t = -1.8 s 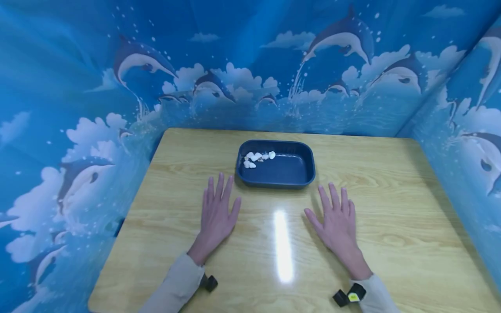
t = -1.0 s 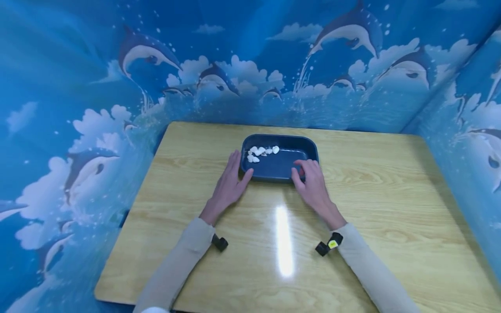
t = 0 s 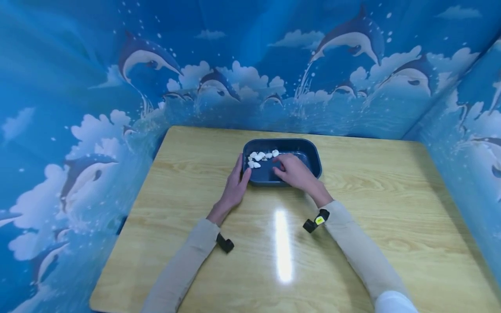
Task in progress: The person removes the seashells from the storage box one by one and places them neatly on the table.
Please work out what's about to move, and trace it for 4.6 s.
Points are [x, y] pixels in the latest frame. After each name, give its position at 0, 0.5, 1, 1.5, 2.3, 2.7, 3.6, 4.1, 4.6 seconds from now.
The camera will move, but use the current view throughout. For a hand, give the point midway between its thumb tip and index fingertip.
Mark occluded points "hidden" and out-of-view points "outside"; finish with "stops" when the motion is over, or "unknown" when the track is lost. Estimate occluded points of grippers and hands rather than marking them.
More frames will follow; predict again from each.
small white seashell: [251, 164] [251, 164] [251, 166] [252, 169] [254, 172] [255, 172] [257, 173] [261, 167] [267, 170]
right hand: [272, 165] [255, 164] [251, 165] [251, 170] [254, 172] [254, 173] [256, 173] [260, 168] [267, 172]

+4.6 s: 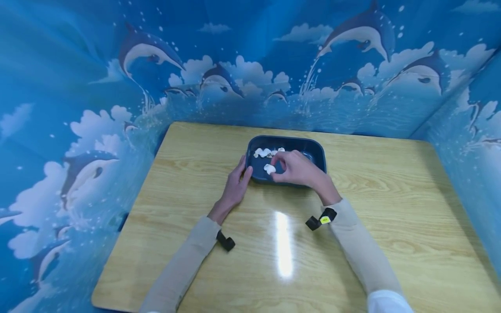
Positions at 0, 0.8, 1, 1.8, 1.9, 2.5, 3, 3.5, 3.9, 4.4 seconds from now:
small white seashell: [271, 170] [270, 195] [269, 197] [260, 204] stops
right hand: [270, 172] [271, 198] [269, 199] [260, 206] stops

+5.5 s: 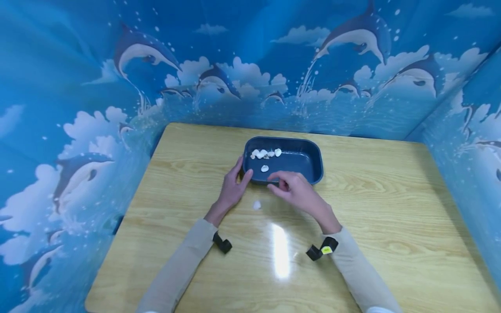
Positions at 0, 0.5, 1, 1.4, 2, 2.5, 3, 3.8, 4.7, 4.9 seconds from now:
small white seashell: [265, 169] [265, 169] [265, 169] [263, 168] [268, 165] [270, 165] [272, 170] stops
right hand: [267, 184] [271, 168] [263, 169] [263, 170] [268, 166] [268, 164] [274, 169] stops

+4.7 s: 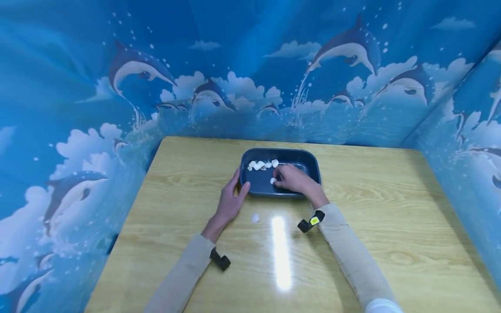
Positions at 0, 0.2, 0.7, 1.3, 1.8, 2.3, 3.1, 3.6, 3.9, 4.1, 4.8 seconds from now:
small white seashell: [273, 181] [272, 181] [270, 178] [274, 182] [275, 179] [275, 185] [267, 220] stops
right hand: [272, 181] [272, 182] [270, 179] [272, 183] [275, 179] [276, 187] [267, 222] [266, 223] [266, 224] [265, 222] [282, 176]

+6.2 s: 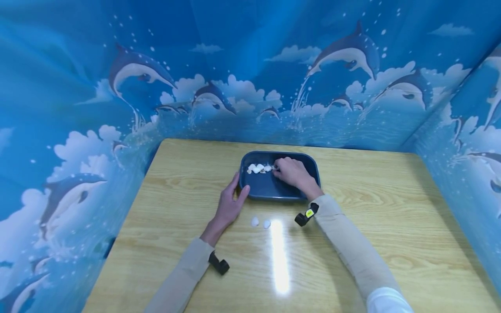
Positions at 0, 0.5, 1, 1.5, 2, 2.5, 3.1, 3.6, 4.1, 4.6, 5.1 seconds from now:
small white seashell: [275, 168] [271, 175] [277, 174] [276, 176] [279, 176] [279, 177] [281, 178] stops
right hand: [273, 171] [270, 176] [283, 174] [274, 175] [278, 175] [277, 177] [279, 178] [280, 179] stops

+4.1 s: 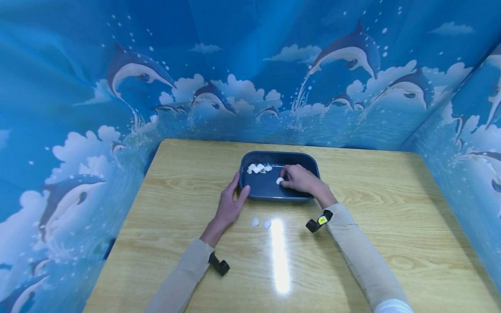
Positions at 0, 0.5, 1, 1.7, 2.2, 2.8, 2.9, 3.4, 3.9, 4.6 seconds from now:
small white seashell: [279, 181] [280, 181] [281, 182] [279, 187] [279, 206] [279, 222] stops
right hand: [279, 181] [280, 182] [281, 183] [281, 188] [280, 208] [281, 224] [280, 225] [280, 225] [279, 225] [278, 216]

